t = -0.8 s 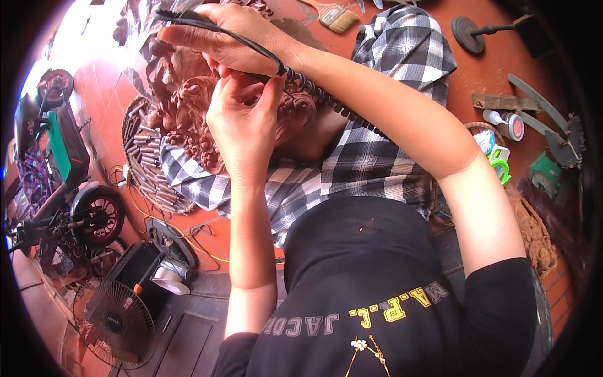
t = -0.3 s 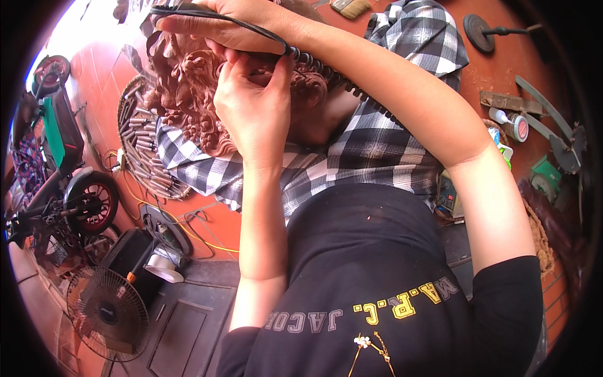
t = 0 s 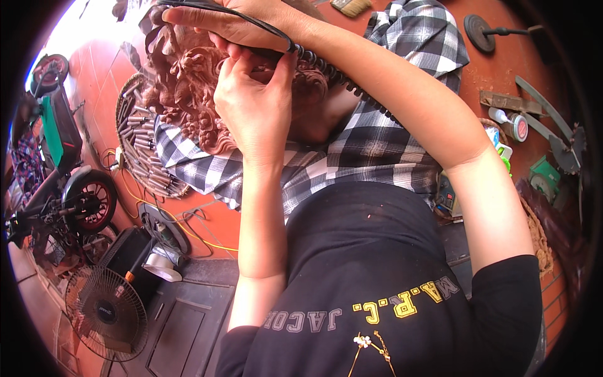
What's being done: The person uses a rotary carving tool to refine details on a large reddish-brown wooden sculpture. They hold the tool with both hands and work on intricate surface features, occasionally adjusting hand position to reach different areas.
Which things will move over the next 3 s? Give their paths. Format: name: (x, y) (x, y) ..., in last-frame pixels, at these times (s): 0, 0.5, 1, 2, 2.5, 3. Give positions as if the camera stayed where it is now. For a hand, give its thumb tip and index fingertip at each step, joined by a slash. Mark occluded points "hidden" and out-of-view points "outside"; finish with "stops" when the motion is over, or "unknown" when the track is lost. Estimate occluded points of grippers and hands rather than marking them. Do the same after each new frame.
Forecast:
dark corded rotary carving tool: (234, 42) (239, 39) (243, 40) (234, 35) (425, 133) (390, 171)
left hand: (287, 55)/(272, 54) (285, 55)/(266, 56) (291, 55)/(272, 55) (281, 60)/(259, 60) (343, 118)/(343, 97) (339, 127)/(360, 130)
right hand: (180, 31)/(167, 22) (177, 12)/(168, 21) (177, 16)/(177, 9) outside/(179, 13) (365, 145)/(359, 107) (347, 138)/(352, 130)

